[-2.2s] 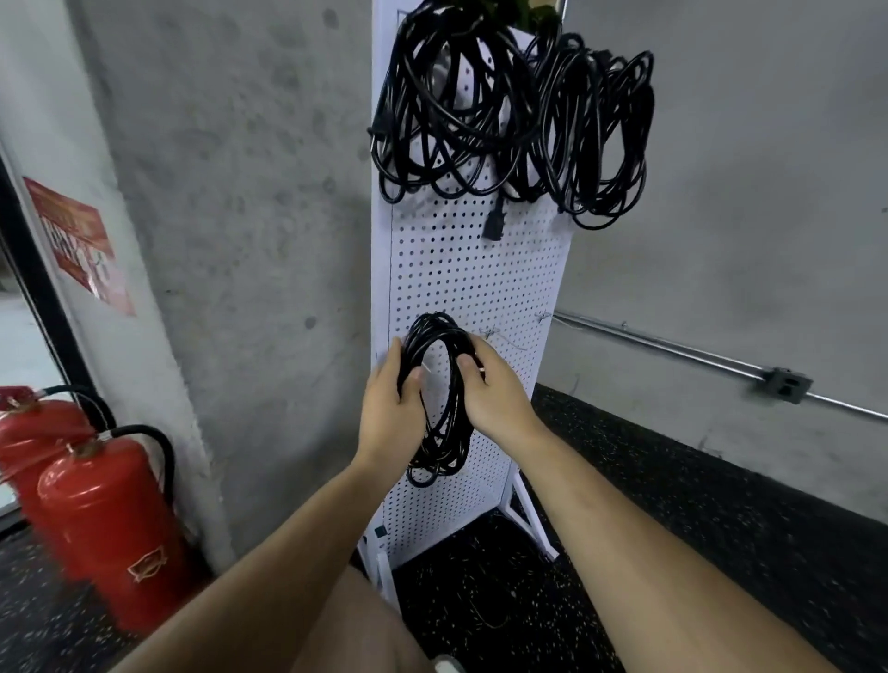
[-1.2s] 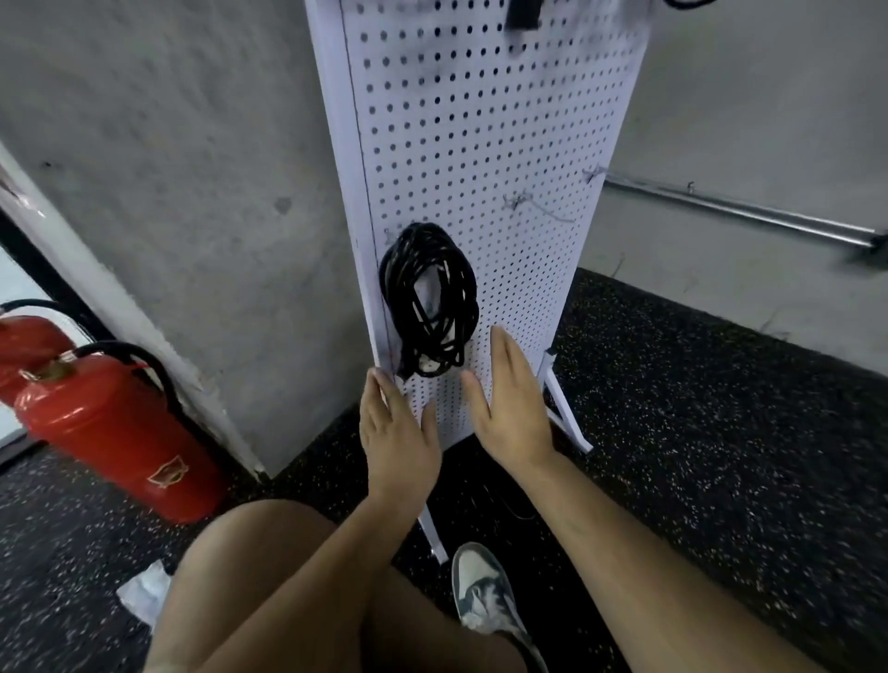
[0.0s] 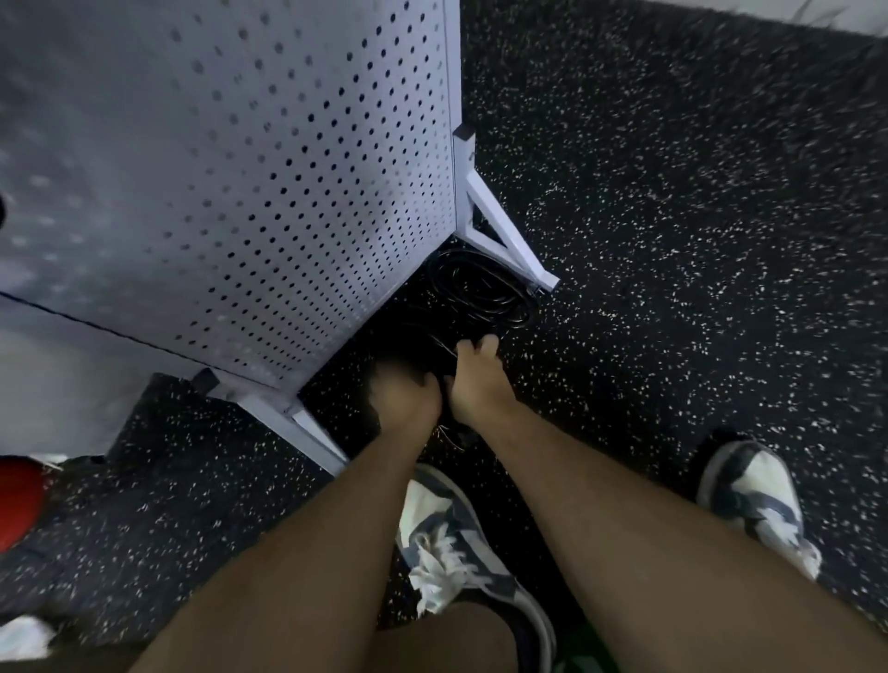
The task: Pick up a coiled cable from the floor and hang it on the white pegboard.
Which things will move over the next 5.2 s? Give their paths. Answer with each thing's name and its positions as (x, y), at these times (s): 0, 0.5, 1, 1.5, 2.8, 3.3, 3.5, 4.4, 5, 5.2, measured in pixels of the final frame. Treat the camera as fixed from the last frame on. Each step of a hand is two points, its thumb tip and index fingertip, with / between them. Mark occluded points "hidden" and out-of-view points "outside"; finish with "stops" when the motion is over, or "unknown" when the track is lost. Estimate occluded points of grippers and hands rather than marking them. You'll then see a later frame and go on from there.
coiled black cable with loose loop: (427, 382) (443, 396) (438, 336) hidden outside outside stops
coiled black cable: (479, 289) (479, 289) hidden hidden hidden hidden hidden (481, 281) (514, 388) (547, 399)
left hand: (428, 373)/(376, 365) (443, 411)/(425, 401) (401, 394)/(418, 406) unknown
right hand: (448, 379)/(460, 352) (457, 428)/(491, 399) (443, 355)/(559, 221) unknown

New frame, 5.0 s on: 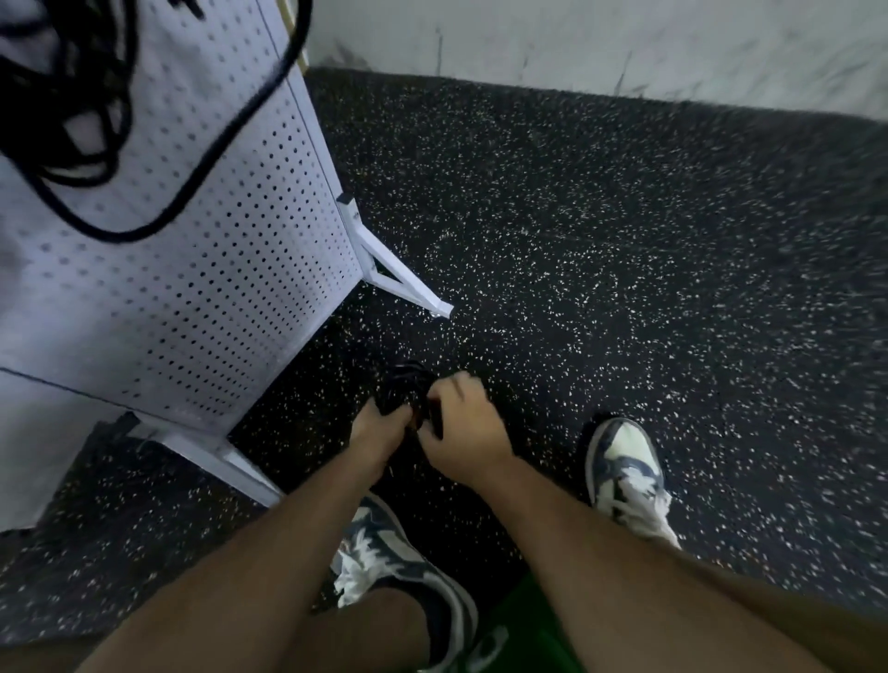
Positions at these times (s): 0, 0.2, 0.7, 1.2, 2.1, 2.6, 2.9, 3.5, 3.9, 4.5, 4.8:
coiled black cable with loose loop: (76, 90) (76, 90) (76, 90) outside outside outside outside outside outside outside outside
coiled black cable: (405, 393) (407, 386) (369, 244) (455, 158) outside (126, 18) (183, 16) (147, 12) (176, 2) outside outside
left hand: (414, 405)/(401, 401) (408, 405)/(413, 393) (346, 204)/(364, 221) outside unknown
right hand: (422, 422)/(430, 392) (413, 400)/(420, 317) (343, 91)/(404, 16) outside outside outside outside outside outside outside outside

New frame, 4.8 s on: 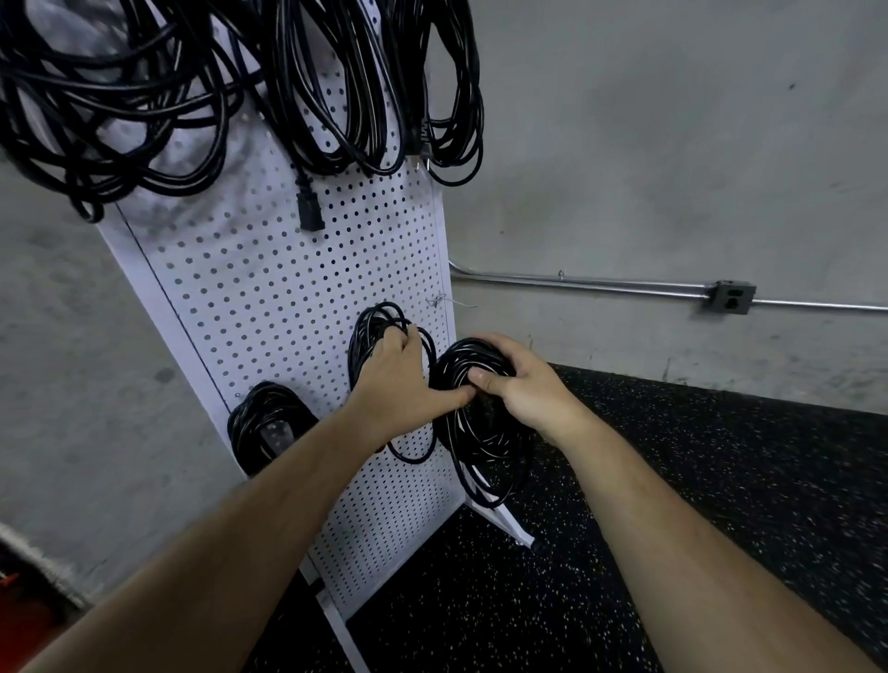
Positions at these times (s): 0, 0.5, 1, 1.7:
coiled black cable: (480, 413) (486, 407) (495, 367) (478, 321)
left hand: (476, 385)/(417, 334) (479, 380)/(465, 360) (489, 341)/(476, 309) (469, 294)/(460, 277)
right hand: (470, 374)/(470, 338) (474, 370)/(469, 335) (485, 326)/(489, 301) (480, 287)/(466, 256)

